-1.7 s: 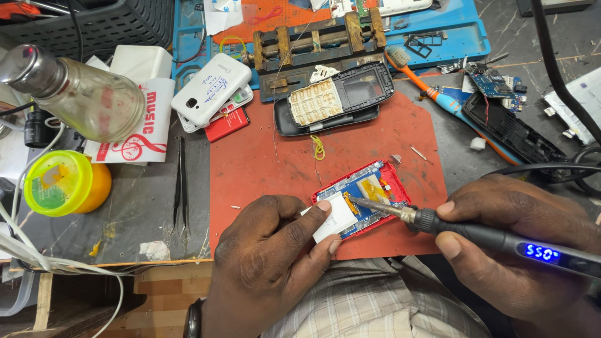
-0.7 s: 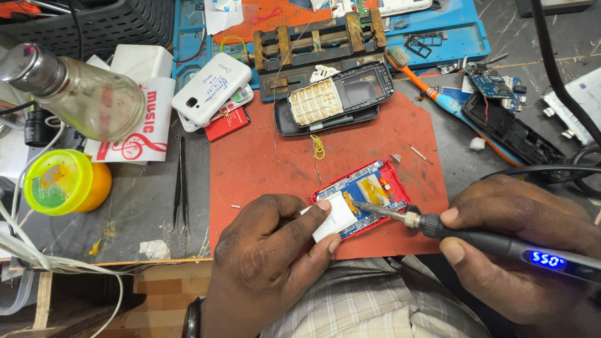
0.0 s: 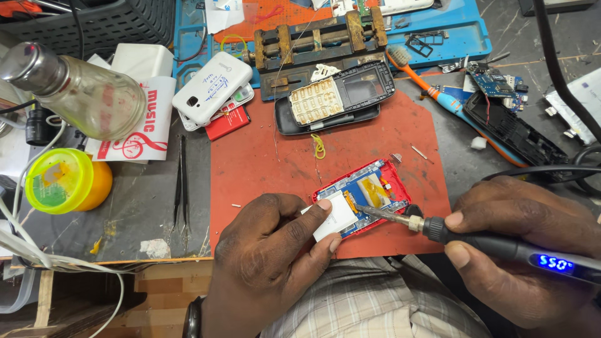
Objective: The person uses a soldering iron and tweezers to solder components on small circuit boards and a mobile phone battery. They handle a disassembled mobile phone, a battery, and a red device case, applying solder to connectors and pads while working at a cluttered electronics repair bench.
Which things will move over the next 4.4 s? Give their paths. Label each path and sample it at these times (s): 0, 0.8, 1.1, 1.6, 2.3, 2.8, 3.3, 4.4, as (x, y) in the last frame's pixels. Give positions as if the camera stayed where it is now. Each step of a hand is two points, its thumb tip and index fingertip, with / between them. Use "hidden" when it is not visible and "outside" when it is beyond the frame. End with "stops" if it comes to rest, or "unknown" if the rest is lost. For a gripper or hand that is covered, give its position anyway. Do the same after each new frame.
black digital soldering iron: (496, 246) (505, 253) (511, 248) (512, 237) (468, 196) stops
black tweezers: (181, 181) (181, 181) (181, 181) (181, 181) outside hidden hidden outside
left hand: (334, 240)/(324, 207) (333, 241)/(323, 207) (333, 245)/(322, 205) (210, 202)/(175, 189) outside outside outside outside
right hand: (452, 243)/(457, 215) (459, 245)/(467, 215) (468, 240)/(480, 212) (473, 232)/(483, 204) (444, 202)/(457, 187) (447, 205)/(458, 192) (445, 204)/(459, 189) (452, 203)/(459, 189)

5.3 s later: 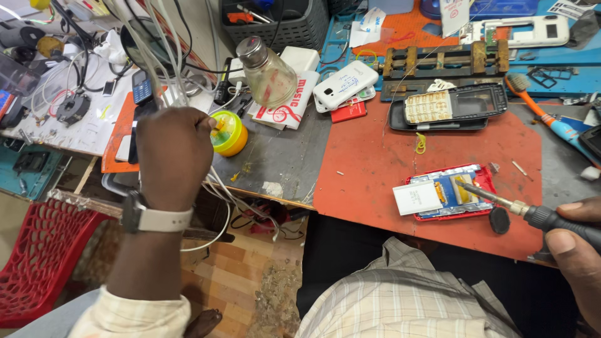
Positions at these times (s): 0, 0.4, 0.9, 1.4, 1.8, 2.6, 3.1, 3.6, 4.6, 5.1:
black digital soldering iron: (580, 231) (574, 227) outside outside outside outside outside outside hidden hidden
black tweezers: (212, 128) (199, 140) (322, 195) (437, 210) (437, 211) (450, 217) (331, 168) hidden hidden hidden
left hand: (212, 120)/(206, 122) (199, 151)/(190, 141) (308, 209)/(305, 195) (406, 238)/(415, 230) (415, 241)/(425, 229) (430, 246)/(438, 238) (311, 191)/(314, 185) (429, 207)/(422, 203) (375, 162)/(368, 157) (373, 154)/(362, 162)
right hand: (554, 231)/(568, 220) (549, 229)/(564, 223) (561, 223)/(577, 209) (582, 227)/outside (577, 227)/(599, 207) (575, 230)/(598, 209) (575, 233)/(597, 211) (525, 219)/(534, 196) (248, 238)/(241, 216) (277, 228)/(271, 206)

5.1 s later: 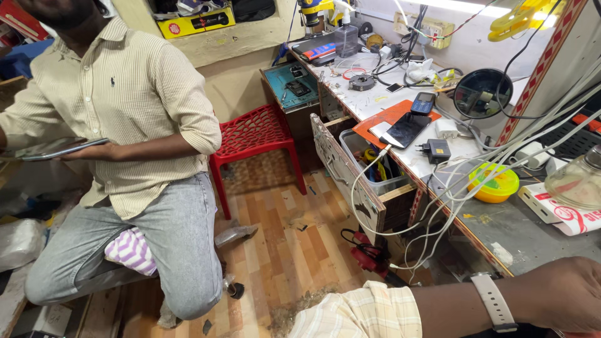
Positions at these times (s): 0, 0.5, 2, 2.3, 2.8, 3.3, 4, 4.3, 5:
left hand: outside/(578, 316) outside outside outside outside outside outside outside outside
right hand: (523, 291)/(526, 271) (516, 290)/(519, 271) outside outside outside outside outside outside outside

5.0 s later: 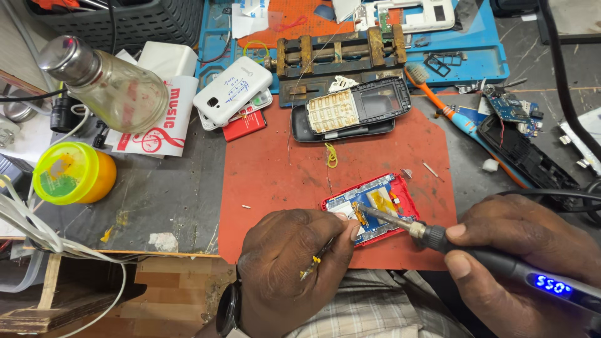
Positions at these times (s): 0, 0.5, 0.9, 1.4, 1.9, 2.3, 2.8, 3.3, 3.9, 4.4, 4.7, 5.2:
black digital soldering iron: (499, 263) (499, 268) (496, 269) (501, 273) (502, 274) (506, 275) (507, 277) (511, 279) (512, 284) (512, 282) (511, 282) (506, 281)
black tweezers: (320, 253) (320, 250) (321, 246) (318, 243) (319, 240) (319, 240) stops
left hand: (353, 226)/(340, 224) (353, 226)/(338, 227) (354, 227)/(338, 225) (355, 226)/(336, 222) (354, 226)/(338, 224) (354, 227)/(340, 225) (354, 228)/(341, 226) (357, 233)/(341, 229) (361, 235)/(343, 234) (362, 235)/(344, 234) (361, 234)/(343, 235) (357, 232)/(341, 228)
right hand: (452, 249)/(461, 225) (451, 254)/(460, 231) (451, 253)/(460, 232) (453, 256)/(460, 235) (457, 258)/(461, 237) (460, 260)/(463, 239) (460, 264)/(467, 241) (462, 265)/(466, 243) (465, 270)/(468, 246) (464, 268)/(471, 246) (463, 270)/(469, 245) (458, 266)/(464, 244)

